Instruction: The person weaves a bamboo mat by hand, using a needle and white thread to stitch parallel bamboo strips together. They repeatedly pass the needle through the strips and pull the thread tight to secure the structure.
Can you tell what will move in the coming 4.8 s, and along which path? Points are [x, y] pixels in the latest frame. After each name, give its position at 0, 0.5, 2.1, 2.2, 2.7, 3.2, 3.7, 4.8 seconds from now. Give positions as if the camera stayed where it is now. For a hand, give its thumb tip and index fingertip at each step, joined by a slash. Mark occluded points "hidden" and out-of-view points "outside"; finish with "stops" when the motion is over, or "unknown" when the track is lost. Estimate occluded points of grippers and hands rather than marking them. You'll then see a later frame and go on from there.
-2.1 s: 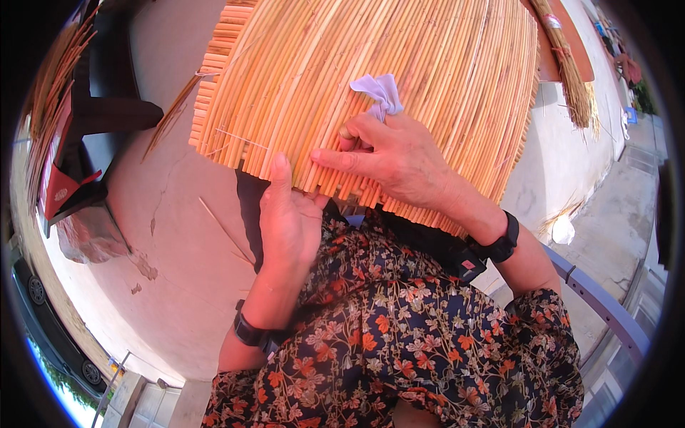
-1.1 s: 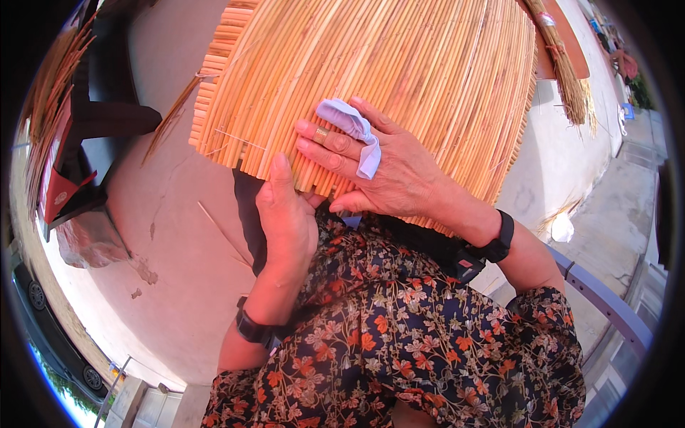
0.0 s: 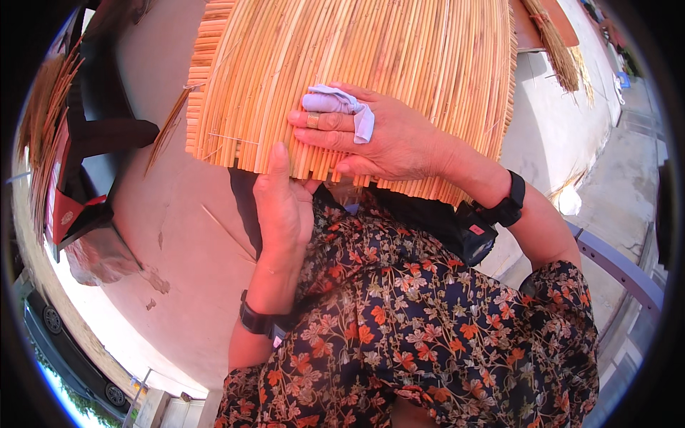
bamboo strip mat: [353, 59] [355, 65] [371, 77] [370, 78] [386, 63] [381, 75] [377, 70] outside
left hand: [272, 143]/[288, 124] [273, 181]/[278, 135] [286, 165]/[335, 125] [291, 164]/[337, 125] [315, 154]/[356, 116] [333, 154]/[359, 121] [314, 143]/[346, 111] [229, 115]/[275, 21]
right hand: [339, 158]/[300, 134] [337, 153]/[299, 134] [370, 64]/[326, 52] [372, 65]/[328, 51] [393, 101]/[372, 71] [412, 161]/[416, 126] [421, 175]/[423, 141] [369, 93]/[358, 76]

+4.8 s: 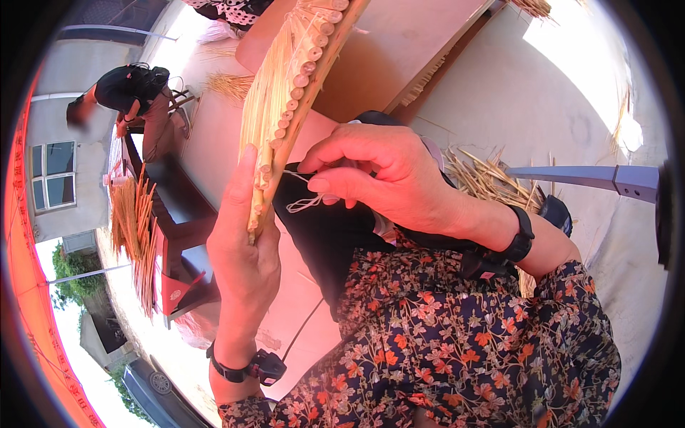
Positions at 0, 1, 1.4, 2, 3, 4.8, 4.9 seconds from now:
bamboo strip mat: [291, 80] [373, 123] [193, 104] [167, 98] [167, 99] [355, 145] [357, 146]
needle with white thread: [304, 193] [307, 185] [308, 180] [165, 193] [185, 210] hidden hidden
left hand: [259, 222]/[249, 156] [326, 231]/[318, 176] [233, 230]/[199, 189] [202, 227]/[175, 200] [208, 238]/[179, 210] [333, 260]/[337, 211] [335, 259]/[336, 210]
right hand: [321, 186]/[312, 174] [437, 191]/[432, 188] [380, 148]/[382, 151] [216, 202]/[195, 193] [222, 213]/[195, 203] [449, 250]/[440, 246] [452, 250]/[443, 246]

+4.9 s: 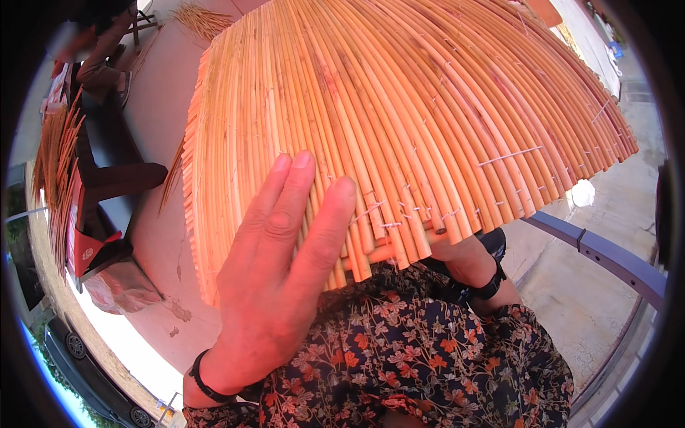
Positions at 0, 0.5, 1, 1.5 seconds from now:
right hand: [417, 251]/[408, 246] [429, 252]/[415, 246] [440, 251]/[423, 245] [422, 242]/[405, 236]

